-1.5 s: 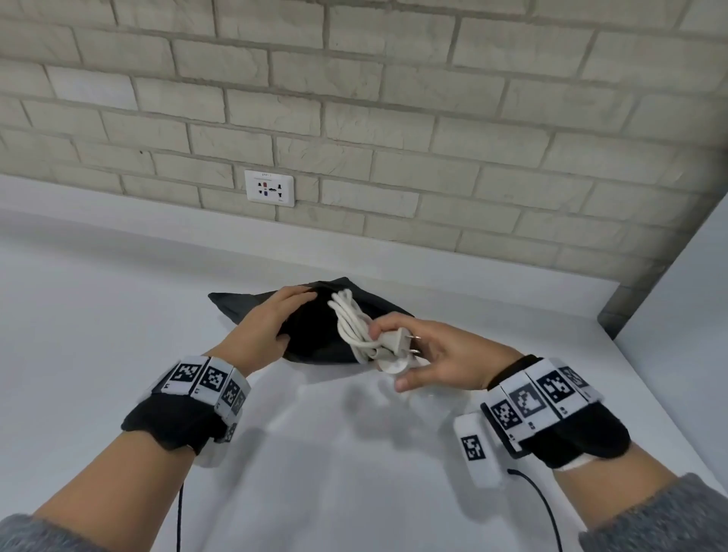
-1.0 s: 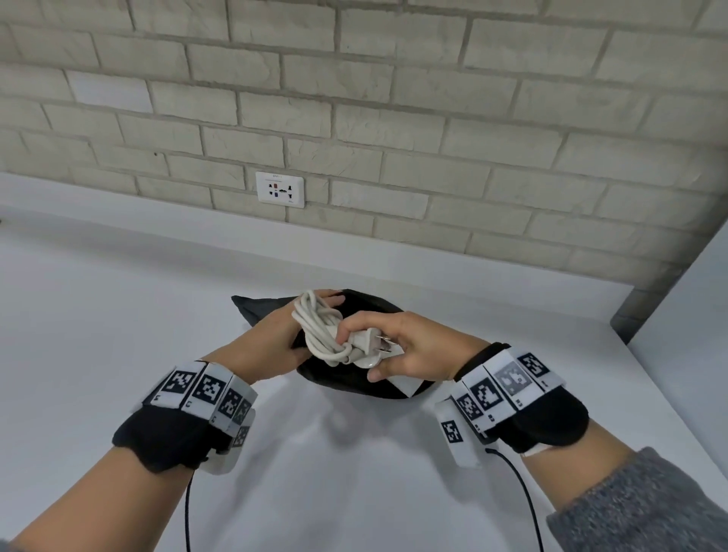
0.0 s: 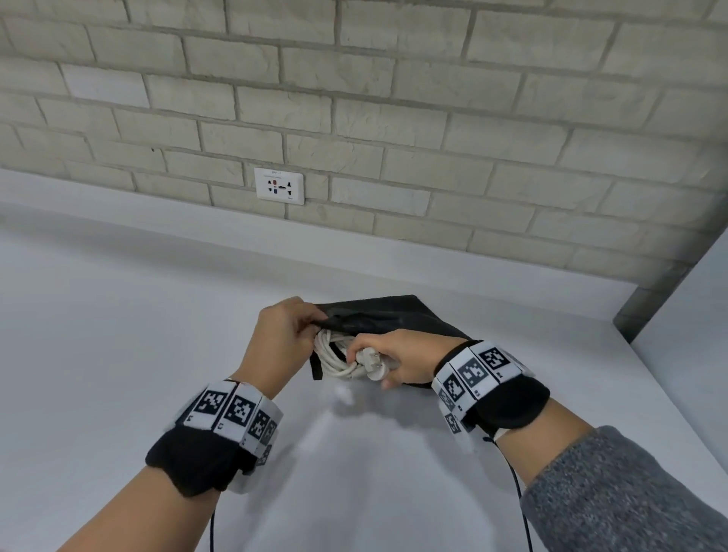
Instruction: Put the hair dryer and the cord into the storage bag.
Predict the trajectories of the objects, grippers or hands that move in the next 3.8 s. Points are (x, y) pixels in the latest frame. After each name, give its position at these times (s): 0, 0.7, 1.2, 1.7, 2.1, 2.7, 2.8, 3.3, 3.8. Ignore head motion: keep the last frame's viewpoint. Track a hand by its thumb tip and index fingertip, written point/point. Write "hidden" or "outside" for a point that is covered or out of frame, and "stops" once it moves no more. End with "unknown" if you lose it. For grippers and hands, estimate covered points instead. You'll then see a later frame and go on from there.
black storage bag: (381, 330) (387, 343) (380, 356) (370, 345) (368, 354) (367, 356) (367, 355) (375, 354) (377, 355)
left hand: (308, 326)/(325, 322) (312, 369)/(322, 367) (299, 389)/(308, 397) (416, 386)/(416, 378) (476, 410)/(447, 411) (452, 396)/(442, 392) (457, 394)/(444, 398) (349, 395)/(345, 418) (317, 361)/(288, 371)
right hand: (381, 383)/(348, 358) (352, 363)/(353, 346) (468, 379)/(465, 349) (459, 385)/(455, 378) (455, 387)/(443, 384) (453, 391)/(452, 390) (453, 390)/(452, 387) (470, 401)/(468, 396) (461, 394)/(463, 383)

